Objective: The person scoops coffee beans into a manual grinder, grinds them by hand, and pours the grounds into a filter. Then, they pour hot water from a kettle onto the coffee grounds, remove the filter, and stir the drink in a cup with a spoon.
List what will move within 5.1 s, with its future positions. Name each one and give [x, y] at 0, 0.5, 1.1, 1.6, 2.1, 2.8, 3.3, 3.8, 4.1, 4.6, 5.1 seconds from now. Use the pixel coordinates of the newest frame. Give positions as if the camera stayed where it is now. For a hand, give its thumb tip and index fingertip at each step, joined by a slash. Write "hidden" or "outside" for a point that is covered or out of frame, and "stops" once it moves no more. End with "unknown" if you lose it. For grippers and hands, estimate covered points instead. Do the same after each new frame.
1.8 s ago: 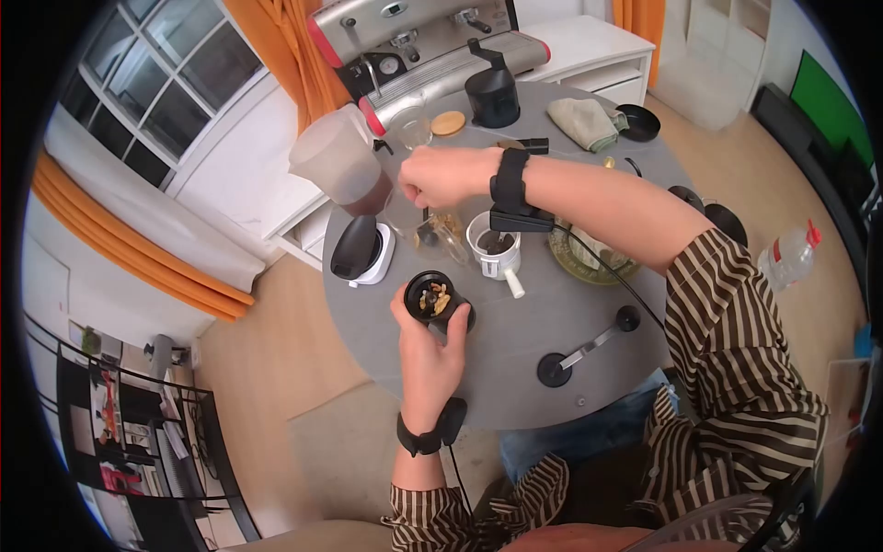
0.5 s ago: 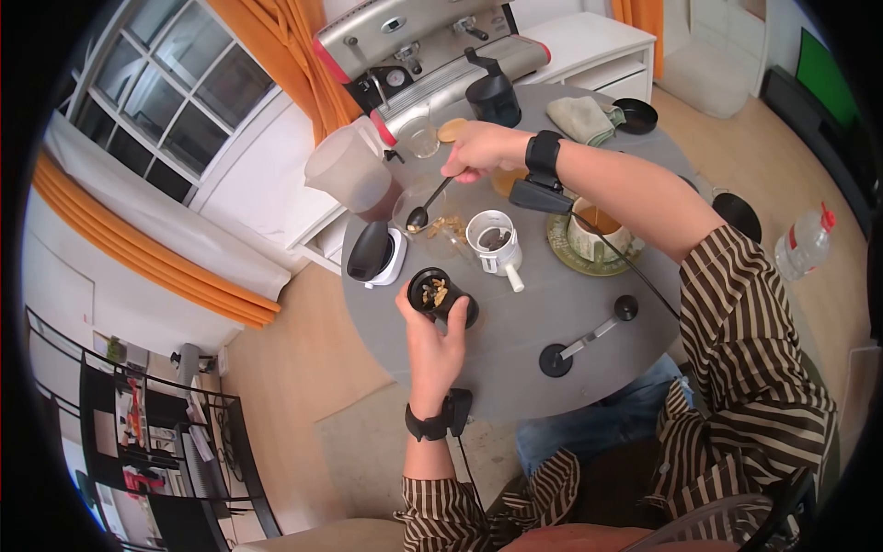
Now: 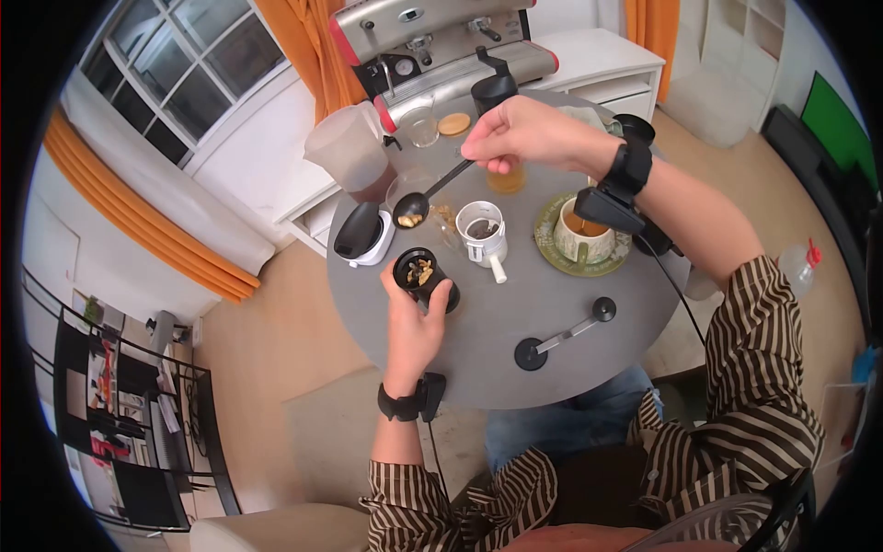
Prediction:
small black spoon: [432, 190] [429, 230] [415, 178] [427, 211] stops
black cylindrical grinder body: [425, 279] [422, 276] [419, 277] [418, 279] [421, 281] [421, 281] [423, 293] [426, 291] [425, 290] [429, 292] [433, 296]
grinder crank handle with lid and knob: [566, 334] [566, 334] [566, 334] [566, 334] [530, 356] [487, 287] [423, 275] [421, 274] [471, 306] [466, 292] [405, 326]
right hand: [466, 155]/[469, 160] [457, 210]/[454, 197] [425, 154]/[430, 148] [460, 216]/[461, 207] [565, 347]/[525, 346] [515, 308]/[468, 271] [463, 276]/[404, 263] [477, 269]/[406, 257] [462, 293]/[421, 259] [447, 266]/[429, 268] [426, 277]/[429, 259]

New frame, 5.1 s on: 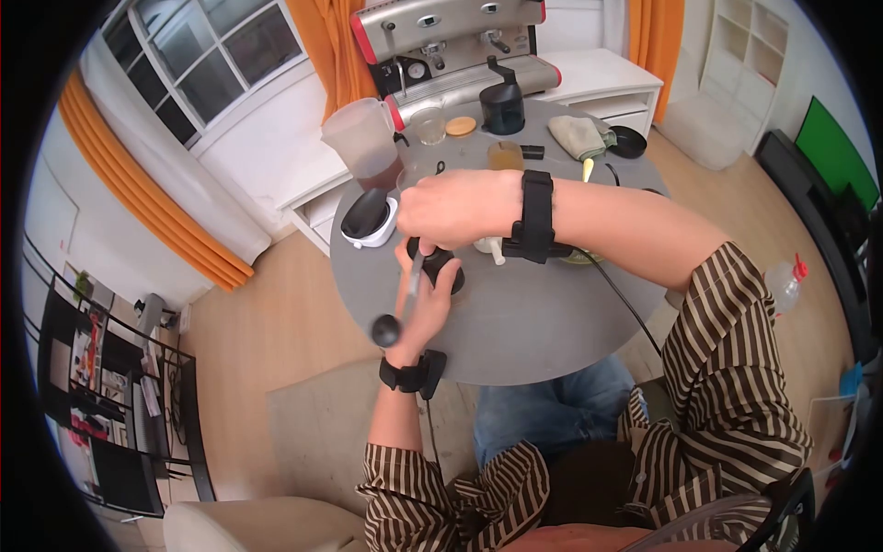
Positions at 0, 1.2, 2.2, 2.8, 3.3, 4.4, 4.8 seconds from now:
grinder crank handle with lid and knob: [410, 291] [425, 252] [446, 270] [413, 218] [468, 264] [467, 237] [357, 327]
right hand: [434, 243]/[438, 228] [444, 243]/[441, 231] [478, 339]/[464, 324] [393, 196]/[384, 196] [527, 305]/[495, 294] [524, 225]/[502, 212] [374, 318]/[357, 325]

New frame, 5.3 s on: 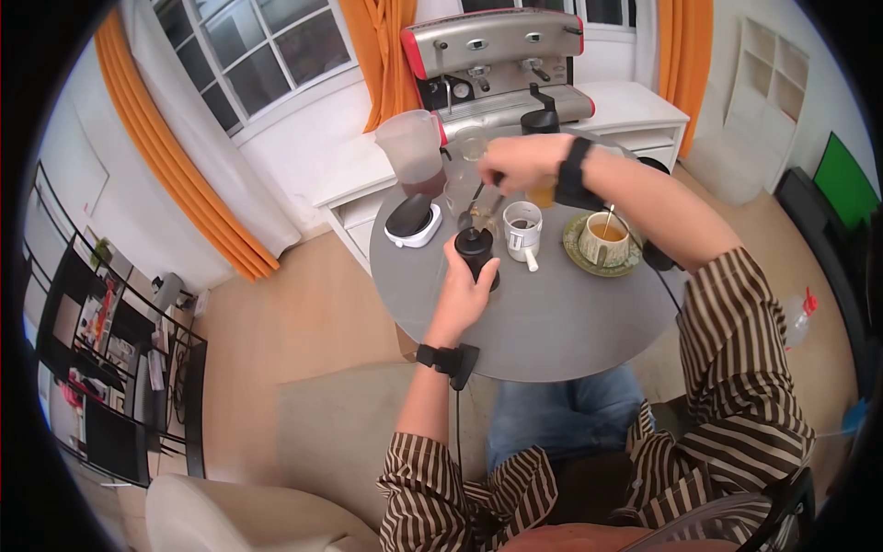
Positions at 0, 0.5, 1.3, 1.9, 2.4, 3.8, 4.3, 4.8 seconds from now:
black cylindrical grinder body: [476, 255] [469, 246] [475, 257] [472, 256] [483, 276] hidden [477, 258] [476, 258]
grinder crank handle with lid and knob: [488, 211] [478, 262] [450, 213] [502, 252] hidden hidden [443, 232] [438, 233]
left hand: [495, 262]/[464, 236] [491, 273]/[468, 243] [492, 259]/[460, 233] [488, 262]/[462, 235] [494, 268]/[476, 249] [495, 272]/[488, 253] [495, 260]/[466, 235] [494, 261]/[466, 239]
right hand: [505, 192]/[491, 182] [498, 325]/[470, 319] [444, 194]/[440, 187] [556, 285]/[536, 270] [399, 250]/[388, 243] [396, 258]/[391, 252] [436, 214]/[422, 195] [518, 273]/[504, 235]

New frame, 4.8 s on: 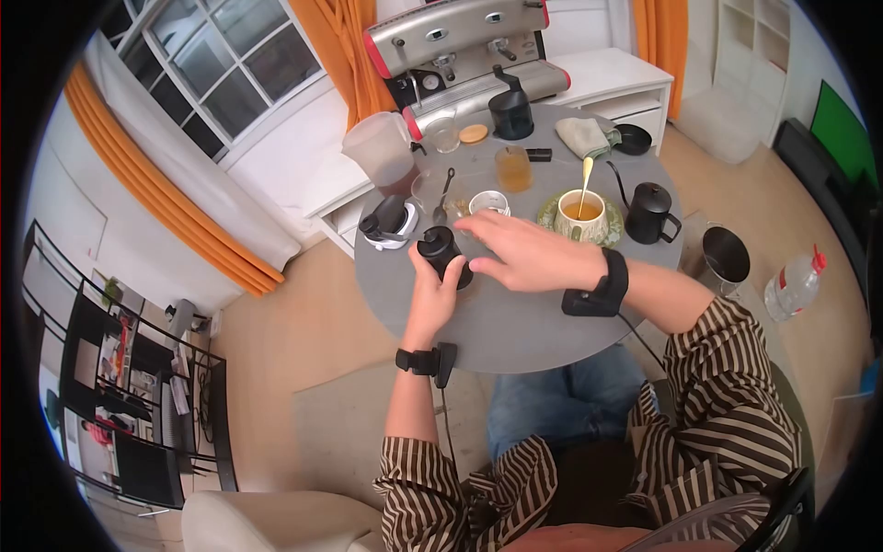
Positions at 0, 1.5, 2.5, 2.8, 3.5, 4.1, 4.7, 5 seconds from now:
black cylindrical grinder body: [443, 257] [468, 267] [522, 278] [515, 288] [514, 301] [462, 286] [447, 279] [447, 279]
grinder crank handle with lid and knob: [402, 237] [419, 233] [502, 320] [531, 272] [500, 232] [401, 268] stops
clear grinder catch cup: hidden [507, 296] [556, 307] [555, 315] [559, 324] [552, 306] [571, 289] [574, 284]
left hand: [461, 257]/[431, 239] [489, 253]/[458, 240] [544, 303]/[521, 244] [537, 320]/[519, 259] [536, 330]/[522, 276] [483, 277]/[467, 267] [466, 276]/[439, 265] [468, 278]/[441, 266]
right hand: [477, 270]/[460, 233] [483, 315]/[494, 270] [538, 335]/[523, 289] [541, 342]/[518, 304] [544, 355]/[521, 324] [542, 335]/[537, 287] [560, 320]/[551, 278] [562, 313]/[556, 274]

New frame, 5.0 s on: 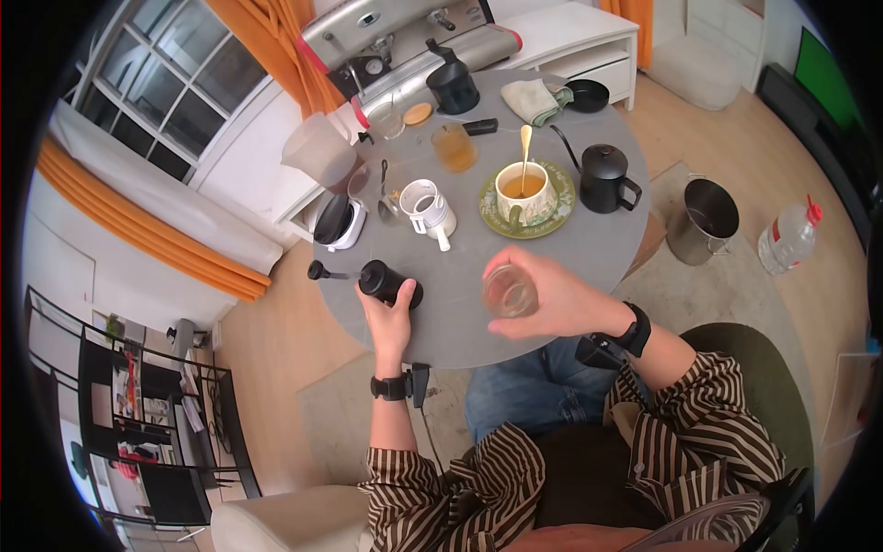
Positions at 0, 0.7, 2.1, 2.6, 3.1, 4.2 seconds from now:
clear grinder catch cup: [510, 291] [517, 269] hidden hidden hidden [498, 273]
left hand: [409, 281]/[381, 271] [445, 280]/[397, 263] [446, 202]/[389, 195] [446, 203]/[391, 196] unknown
right hand: [496, 329]/[490, 279] [500, 309]/[497, 255] [418, 186]/[407, 183] [423, 181]/[412, 179] [422, 186]/[412, 184] [491, 310]/[486, 251]

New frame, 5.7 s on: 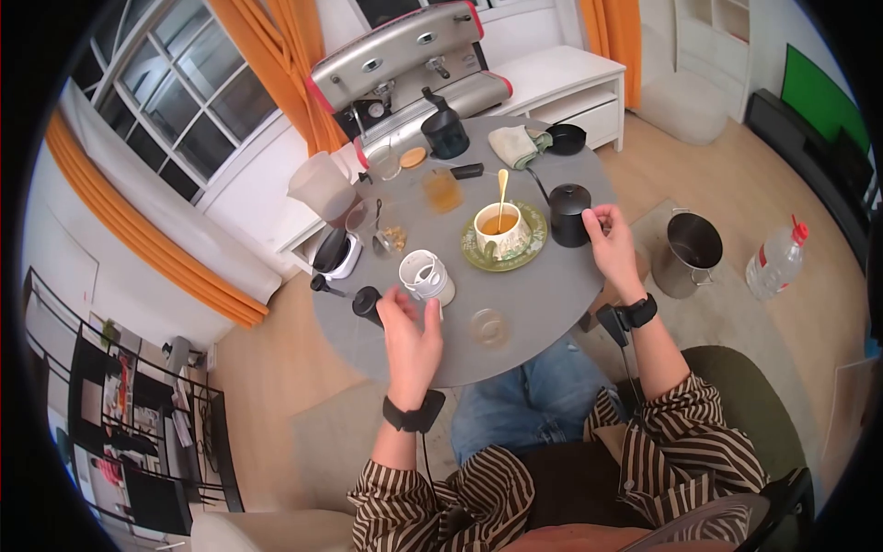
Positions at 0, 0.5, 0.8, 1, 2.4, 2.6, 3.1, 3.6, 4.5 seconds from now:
black gooseneck kettle: [570, 215] [572, 203] [503, 208] [470, 223] [402, 259] [403, 261] [415, 258] [442, 248] [578, 224]
left hand: [435, 303]/[398, 288] [443, 276]/[395, 255] [445, 275]/[394, 258] [446, 274]/[396, 258] stops
right hand: [584, 212]/[590, 213] [610, 199]/[611, 194] [564, 186]/[562, 179] [526, 193]/[525, 186] [462, 237]/[460, 223] [462, 238]/[460, 224] [465, 237]/[464, 225] [479, 220]/[478, 213] [617, 215]/[618, 213]

